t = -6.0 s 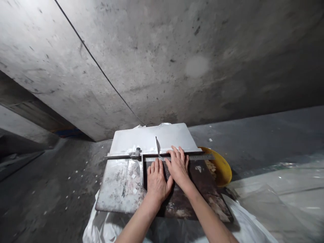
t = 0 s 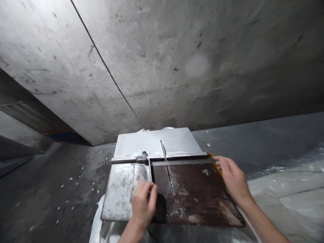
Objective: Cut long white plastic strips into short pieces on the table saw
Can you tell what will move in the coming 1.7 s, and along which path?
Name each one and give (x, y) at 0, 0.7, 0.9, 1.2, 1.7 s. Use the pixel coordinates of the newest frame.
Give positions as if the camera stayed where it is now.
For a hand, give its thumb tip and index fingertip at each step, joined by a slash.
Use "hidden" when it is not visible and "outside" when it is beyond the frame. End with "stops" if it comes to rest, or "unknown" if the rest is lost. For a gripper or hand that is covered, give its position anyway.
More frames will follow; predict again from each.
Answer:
left hand: (155, 186)/(157, 187) (178, 180)/(167, 165) stops

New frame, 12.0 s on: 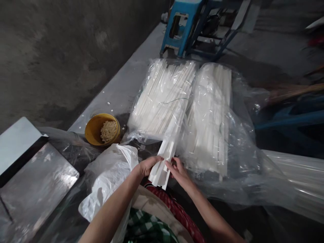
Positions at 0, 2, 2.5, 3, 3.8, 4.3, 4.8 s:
bundle of long white plastic strips: (172, 135) hidden hidden (22, 150) (73, 146) (71, 133) (75, 124)

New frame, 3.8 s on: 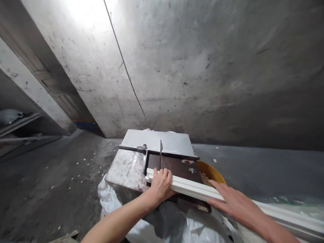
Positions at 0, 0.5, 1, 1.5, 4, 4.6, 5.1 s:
bundle of long white plastic strips: (248, 207) (270, 207) (291, 212) (300, 214) (226, 184) (216, 180) (213, 179)
left hand: (178, 191)/(172, 174) (186, 198)/(174, 174) (192, 206)/(184, 174) (191, 207)/(184, 168) (183, 190)/(175, 161) (175, 186)/(164, 158) (175, 185)/(164, 158)
right hand: (205, 184)/(206, 180) (206, 189)/(207, 179) (212, 188)/(207, 181) (201, 173)/(201, 171) unknown

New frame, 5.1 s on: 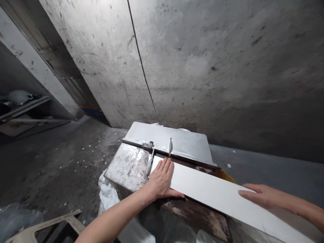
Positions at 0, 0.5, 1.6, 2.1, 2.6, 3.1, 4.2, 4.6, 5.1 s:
bundle of long white plastic strips: (240, 202) (235, 199) (314, 231) outside outside (306, 224) (278, 206) (280, 207) (276, 187)
worn sliding saw table: (162, 184) (162, 184) (162, 184) (162, 184) (162, 184) (162, 184) (162, 184) (162, 184) (160, 166)
left hand: (186, 200)/(174, 163) (186, 199)/(174, 163) (186, 198)/(172, 163) (184, 196)/(173, 163) (185, 197)/(172, 163) (215, 207)/(192, 167) (209, 194)/(190, 162) (209, 202)/(190, 166) (207, 188)/(188, 155)

